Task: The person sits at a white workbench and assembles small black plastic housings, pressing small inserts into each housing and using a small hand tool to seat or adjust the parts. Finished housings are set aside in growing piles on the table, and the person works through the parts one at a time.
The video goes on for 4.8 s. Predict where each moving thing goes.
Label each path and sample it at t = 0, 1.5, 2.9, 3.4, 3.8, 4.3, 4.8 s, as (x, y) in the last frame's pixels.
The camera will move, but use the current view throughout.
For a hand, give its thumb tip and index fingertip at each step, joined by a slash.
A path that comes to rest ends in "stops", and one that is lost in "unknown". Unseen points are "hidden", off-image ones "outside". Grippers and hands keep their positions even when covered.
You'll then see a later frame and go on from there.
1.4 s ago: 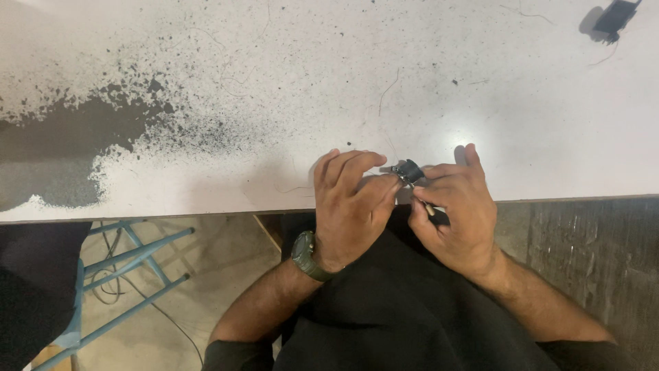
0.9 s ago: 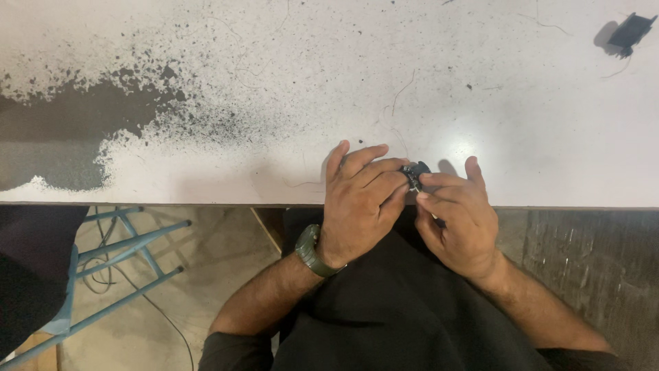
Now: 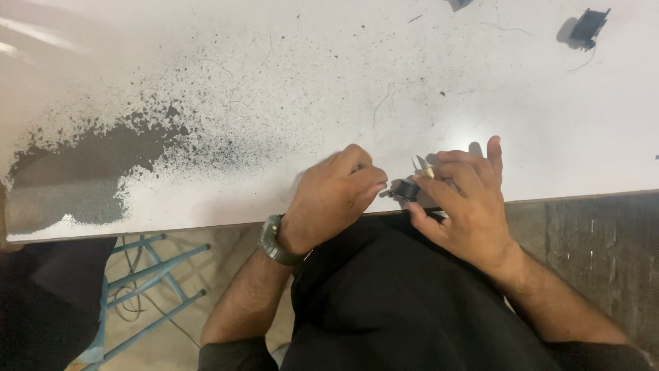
small blade with taped handle: (427, 172) (442, 183) hidden (537, 262) (450, 234) hidden hidden
left hand: (385, 188)/(383, 180) (394, 201)/(381, 199) (193, 203)/(174, 197) (336, 253)/(331, 245) (341, 186)/(330, 177) (338, 210)/(324, 202) (319, 133)/(304, 131)
right hand: (413, 204)/(417, 182) (428, 198)/(431, 190) unknown

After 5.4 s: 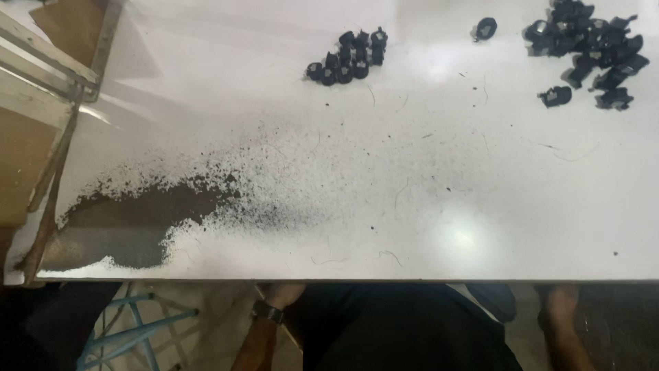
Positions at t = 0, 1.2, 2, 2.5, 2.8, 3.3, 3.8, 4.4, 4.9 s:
small blade with taped handle: hidden hidden hidden (555, 239) (553, 238) (556, 238) (567, 250) (606, 231) (619, 226)
left hand: (323, 265)/(313, 255) (372, 245)/(360, 235) (363, 254)/(357, 253) (349, 252)/(345, 251) (344, 255)/(341, 253) (342, 247)/(340, 247) (329, 248)/(326, 248) (335, 243)/(334, 244) (348, 242)/(344, 244)

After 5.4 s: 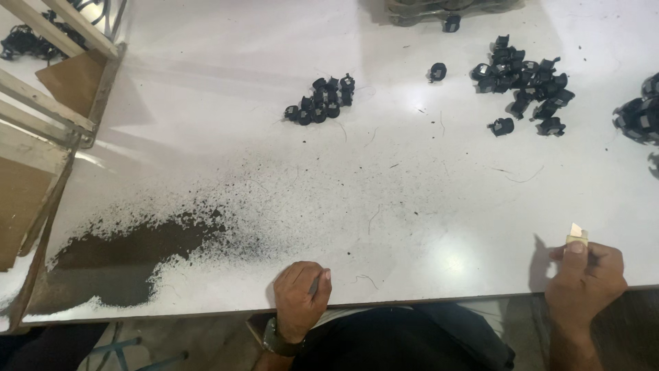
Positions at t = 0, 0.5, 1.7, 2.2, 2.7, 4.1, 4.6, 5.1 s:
small blade with taped handle: (578, 236) (575, 241) (469, 253) (458, 245) (448, 255) (415, 262) (408, 293) (406, 299)
small black plastic housing: hidden hidden hidden hidden (362, 232) (392, 275) stops
small black plastic housing: hidden hidden (353, 193) (374, 176) stops
left hand: (326, 270)/(322, 275) (324, 273)/(320, 277) (358, 200)/(351, 174) (358, 171)/(348, 144) (363, 260)/(361, 222) (382, 290)/(382, 282) (387, 293)/(384, 288) (388, 289)/(385, 285)
right hand: (578, 246)/(571, 254) (578, 253)/(571, 260) (474, 260)/(474, 261) (465, 251)/(463, 253) (450, 259)/(456, 258) (404, 294)/(409, 275) (408, 301)/(410, 293) (406, 306)/(409, 301)

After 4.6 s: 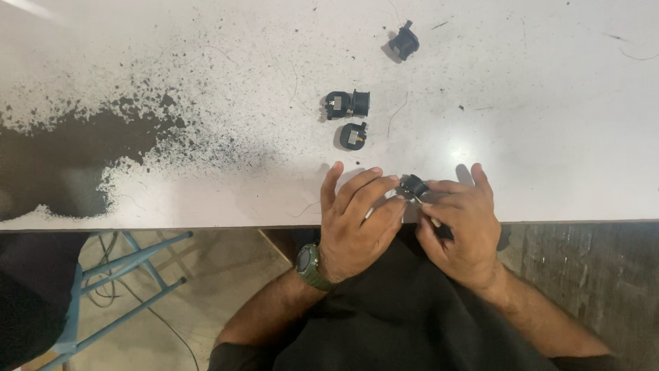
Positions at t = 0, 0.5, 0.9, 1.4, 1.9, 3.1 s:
small blade with taped handle: (425, 207) (422, 213) (421, 215) (441, 205) (433, 175) (428, 218)
left hand: (400, 206)/(398, 202) (402, 203)/(399, 199) (399, 204)/(397, 198) (395, 203)/(390, 179) (390, 202)/(388, 193) (403, 211)/(397, 205)
right hand: (423, 214)/(429, 209) (419, 219)/(426, 216) (418, 222)/(424, 223) (427, 214)/(427, 204) (415, 209)/(425, 185) (425, 218)/(434, 215)

